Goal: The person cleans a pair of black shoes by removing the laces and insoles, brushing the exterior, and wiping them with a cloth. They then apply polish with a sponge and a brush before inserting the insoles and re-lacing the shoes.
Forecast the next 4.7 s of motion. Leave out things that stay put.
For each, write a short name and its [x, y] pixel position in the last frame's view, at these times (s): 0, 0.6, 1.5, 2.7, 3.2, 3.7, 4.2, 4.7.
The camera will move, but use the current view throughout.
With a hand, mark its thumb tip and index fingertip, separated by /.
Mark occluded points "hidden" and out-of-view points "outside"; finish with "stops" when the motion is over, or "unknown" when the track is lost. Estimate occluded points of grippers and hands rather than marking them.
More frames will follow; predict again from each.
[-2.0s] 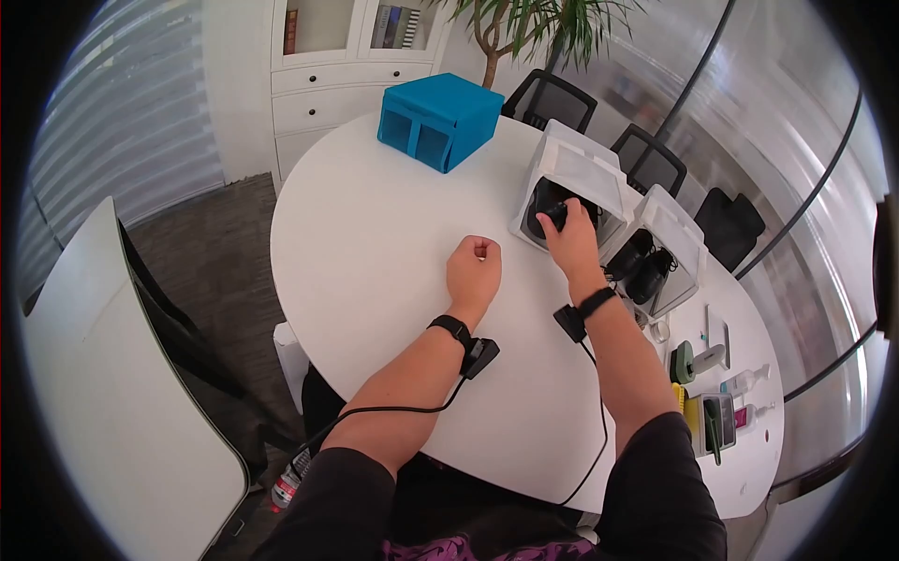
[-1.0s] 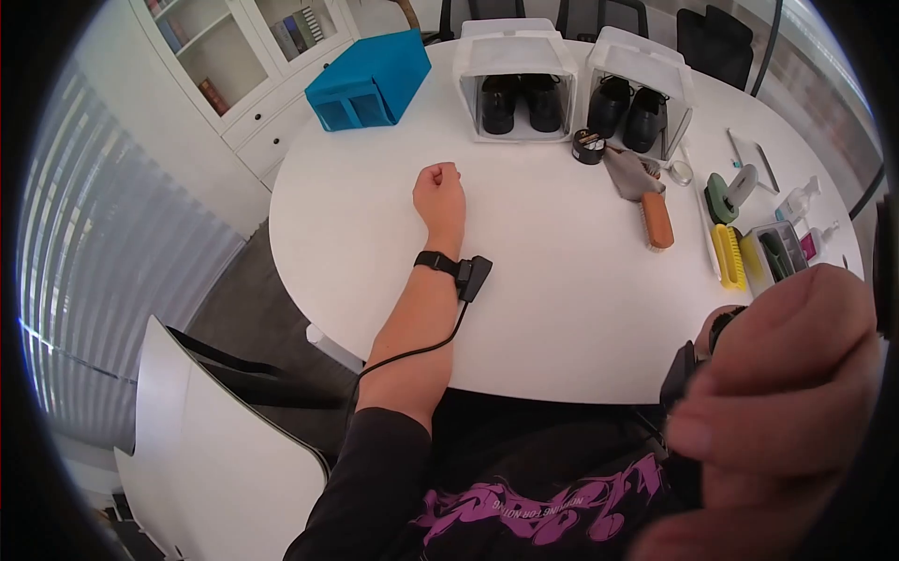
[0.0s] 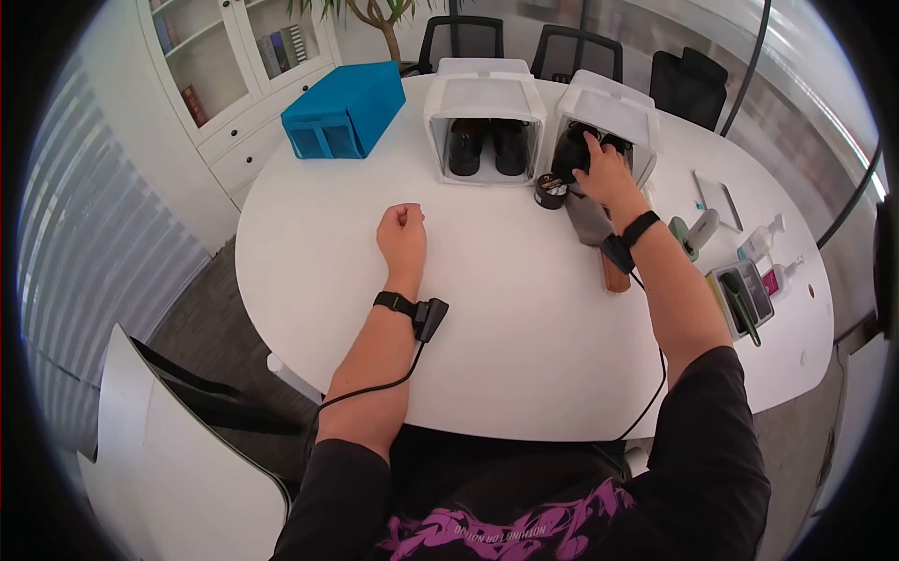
black leather shoe: [570, 151] [573, 156] [586, 201] [606, 166] [605, 191] [547, 312] [497, 346] [496, 315]
black leather shoe: [615, 151] [611, 154] [619, 195] [635, 162] [641, 193] [603, 301] [571, 328] [557, 317]
black shoe polish jar: [551, 191] [551, 191] [551, 191] [524, 248] [518, 242] [533, 217] [546, 194] [546, 194]
left hand: [414, 206]/[416, 210] [416, 205]/[418, 208] [431, 209]/[432, 208] [515, 267]/[520, 233] [514, 262]/[508, 229] [489, 239]/[494, 216] [491, 264]/[496, 242] [496, 281]/[502, 264]
right hand: [578, 170]/[590, 134] [577, 175]/[590, 145] [606, 242]/[620, 202] [624, 206]/[646, 178] [621, 254]/[649, 223] [569, 429]/[605, 412] [513, 445]/[526, 420] [545, 271]/[545, 276]

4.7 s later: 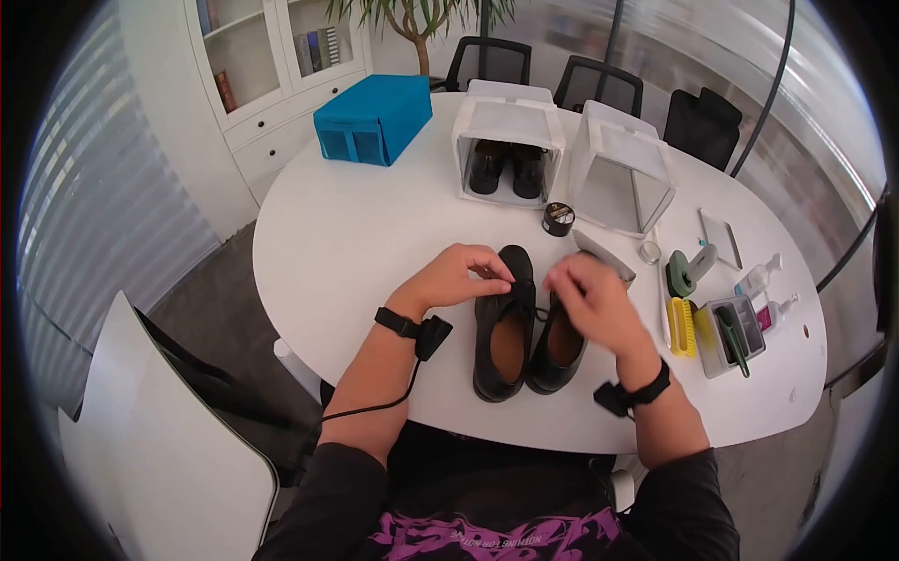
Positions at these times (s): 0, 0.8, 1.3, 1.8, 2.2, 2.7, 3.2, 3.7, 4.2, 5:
black shoelace: [517, 302] [520, 295] [505, 279] [496, 273] [512, 289] [519, 286] [516, 276] [490, 281] [521, 289] [519, 284]
left hand: [505, 292]/[512, 277] [513, 316]/[523, 297] [471, 219]/[478, 227] [399, 205]/[407, 206] [498, 270]/[495, 265] [509, 288]/[510, 292] [495, 279]/[499, 258] [463, 231]/[449, 229] [505, 279]/[504, 276] [500, 290]/[504, 288]
right hand: [551, 285]/[551, 289] [536, 291]/[525, 285] [538, 291]/[534, 287] [568, 255]/[570, 248] [543, 268]/[550, 256] [532, 294]/[539, 283] [537, 297]/[544, 284] [538, 274]/[541, 271] [537, 294]/[537, 287] [543, 295]/[545, 284]

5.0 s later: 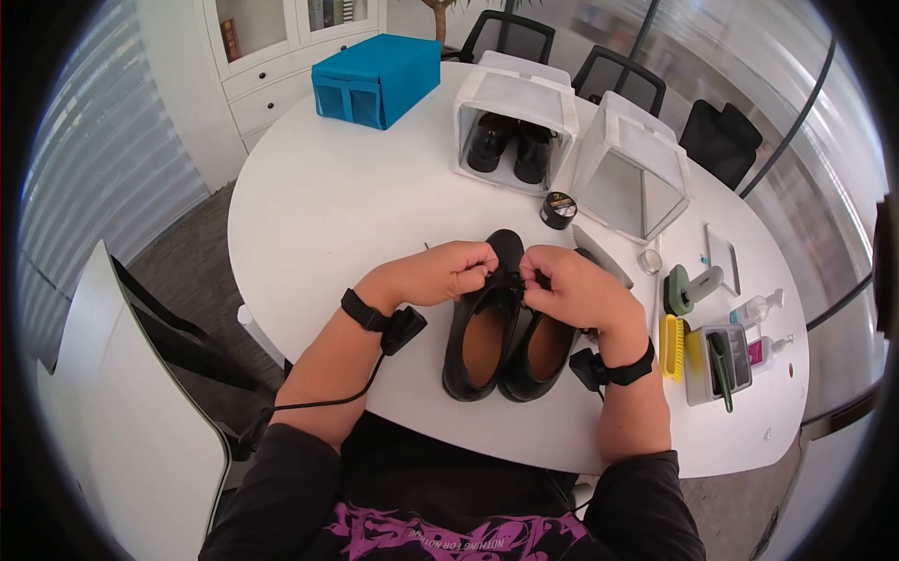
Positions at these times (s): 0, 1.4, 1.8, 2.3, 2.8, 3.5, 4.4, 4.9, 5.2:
black leather shoe: [482, 320] [502, 302] [500, 305] [497, 307] [501, 305] [495, 313] [506, 299] [518, 293] [520, 295]
black shoelace: [506, 278] [483, 247] [498, 265] [517, 268] [541, 268] [517, 272] [505, 258] [484, 239] [499, 246]
left hand: [484, 283]/[488, 281] [417, 190]/[422, 195] [510, 281]/[526, 243] [492, 292]/[512, 260] [508, 283]/[520, 264] [510, 270]/[513, 266] [474, 241]/[478, 213] [417, 185]/[412, 188] [477, 208]/[475, 186]
right hand: [532, 295]/[535, 284] [544, 270]/[549, 276] [538, 269]/[561, 276] [555, 256]/[583, 276] [566, 244]/[563, 246] [535, 276]/[541, 270] [556, 273]/[560, 268] [545, 240]/[583, 260] [567, 215]/[571, 268]

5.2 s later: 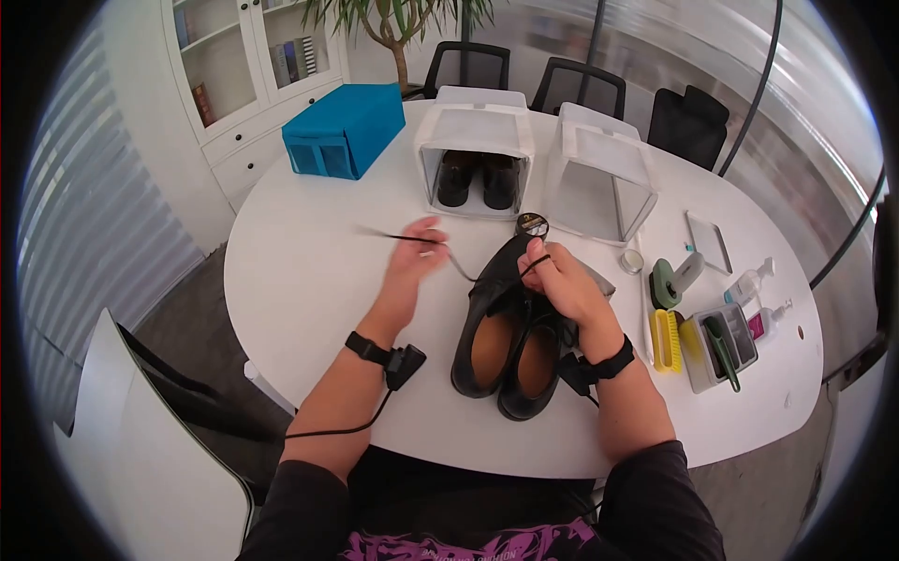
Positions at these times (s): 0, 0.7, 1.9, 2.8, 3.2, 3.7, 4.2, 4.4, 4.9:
black leather shoe: [493, 320] [465, 344] [472, 340] [464, 343] [466, 342] [465, 343] [469, 335] [468, 330] [475, 330]
black shoelace: [471, 276] [529, 287] [483, 303] [478, 298] [487, 294] [490, 293] [481, 291] [477, 287] [477, 284]
left hand: [442, 245]/[440, 224] [479, 313]/[499, 283] [462, 271]/[458, 272] [474, 290]/[476, 287] [481, 294]/[488, 289] [484, 291]/[489, 286] [453, 274]/[464, 273] [458, 269]/[462, 269] [451, 264]/[451, 265]
right hand: [526, 237]/[542, 286] [631, 207]/[504, 273] [524, 292]/[528, 286] [507, 294]/[510, 288] [505, 291]/[508, 285] [505, 290]/[508, 284] [520, 294]/[523, 289] [517, 287]/[516, 277] [510, 292]/[516, 287]

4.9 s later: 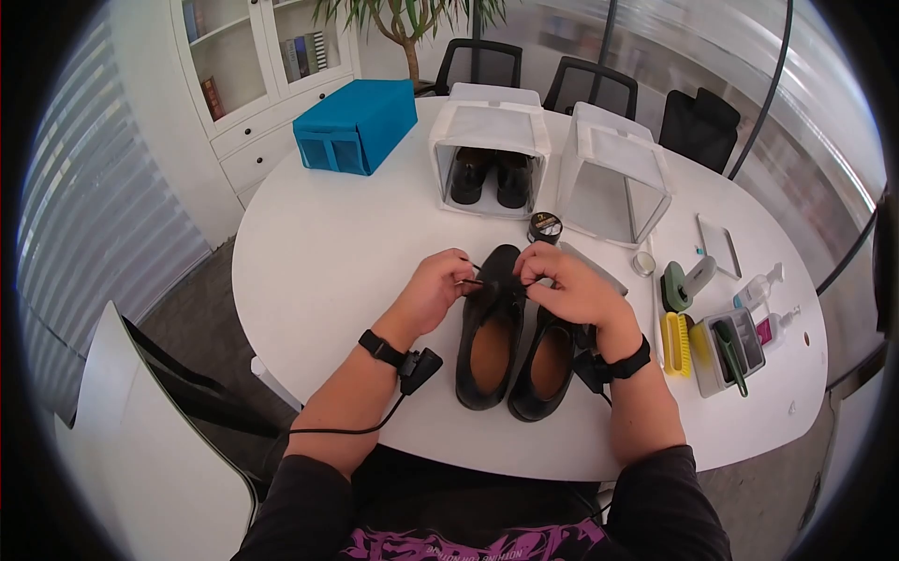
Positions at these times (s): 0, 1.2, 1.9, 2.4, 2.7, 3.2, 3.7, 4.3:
black leather shoe: [490, 330] [499, 325] [494, 316] [490, 311] [488, 314] stops
black shoelace: [492, 283] [563, 261] [690, 316] [743, 359] [638, 282] outside [395, 265] [395, 265]
left hand: [466, 262]/[466, 263] [494, 314]/[478, 233] [469, 305]/[470, 235] [468, 302]/[482, 242] [478, 303]/[486, 250] [487, 301]/[488, 263] [487, 302]/[489, 263] [498, 300]/[502, 268]
right hand: [526, 291]/[532, 287] [636, 196]/[533, 261] [865, 365]/[848, 386] [843, 256]/[829, 274] [656, 185]/[620, 245] outside [425, 179]/[425, 174] [593, 298]/[591, 292]

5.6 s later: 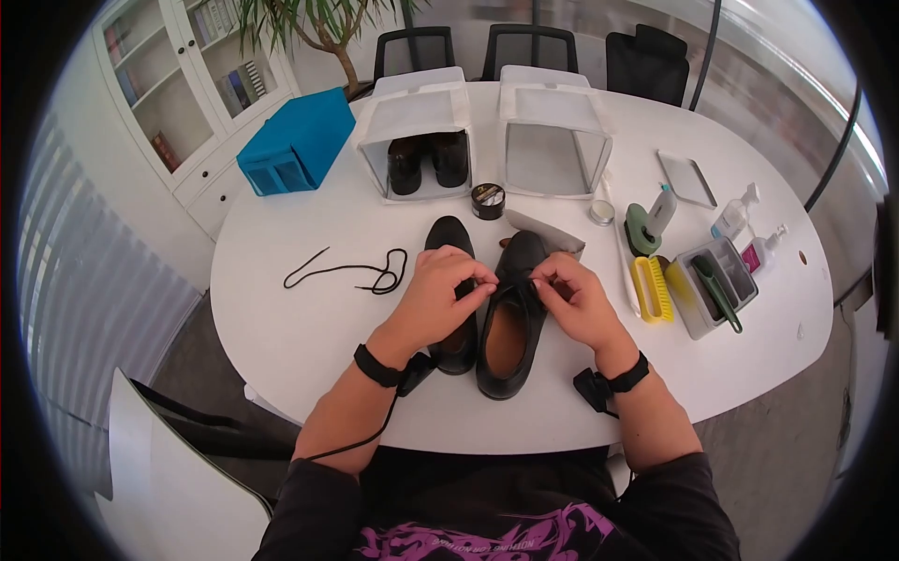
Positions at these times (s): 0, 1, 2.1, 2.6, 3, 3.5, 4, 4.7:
black shoelace: [515, 285] [438, 264] [507, 301] [521, 292] [534, 291] [505, 296] [505, 293] [512, 283]
left hand: [488, 291]/[492, 283] [348, 236]/[353, 223] [488, 307]/[491, 301] [490, 302]/[494, 298] [491, 299]/[494, 296] [483, 300]/[481, 294] [480, 292]/[487, 284] [425, 283]/[421, 272]
right hand: [535, 284]/[535, 282] [536, 283]/[525, 269] [514, 303]/[519, 298] [555, 270]/[553, 269] [569, 260]/[558, 265] [521, 303]/[526, 295] [519, 302]/[524, 295] [610, 242]/[605, 294]

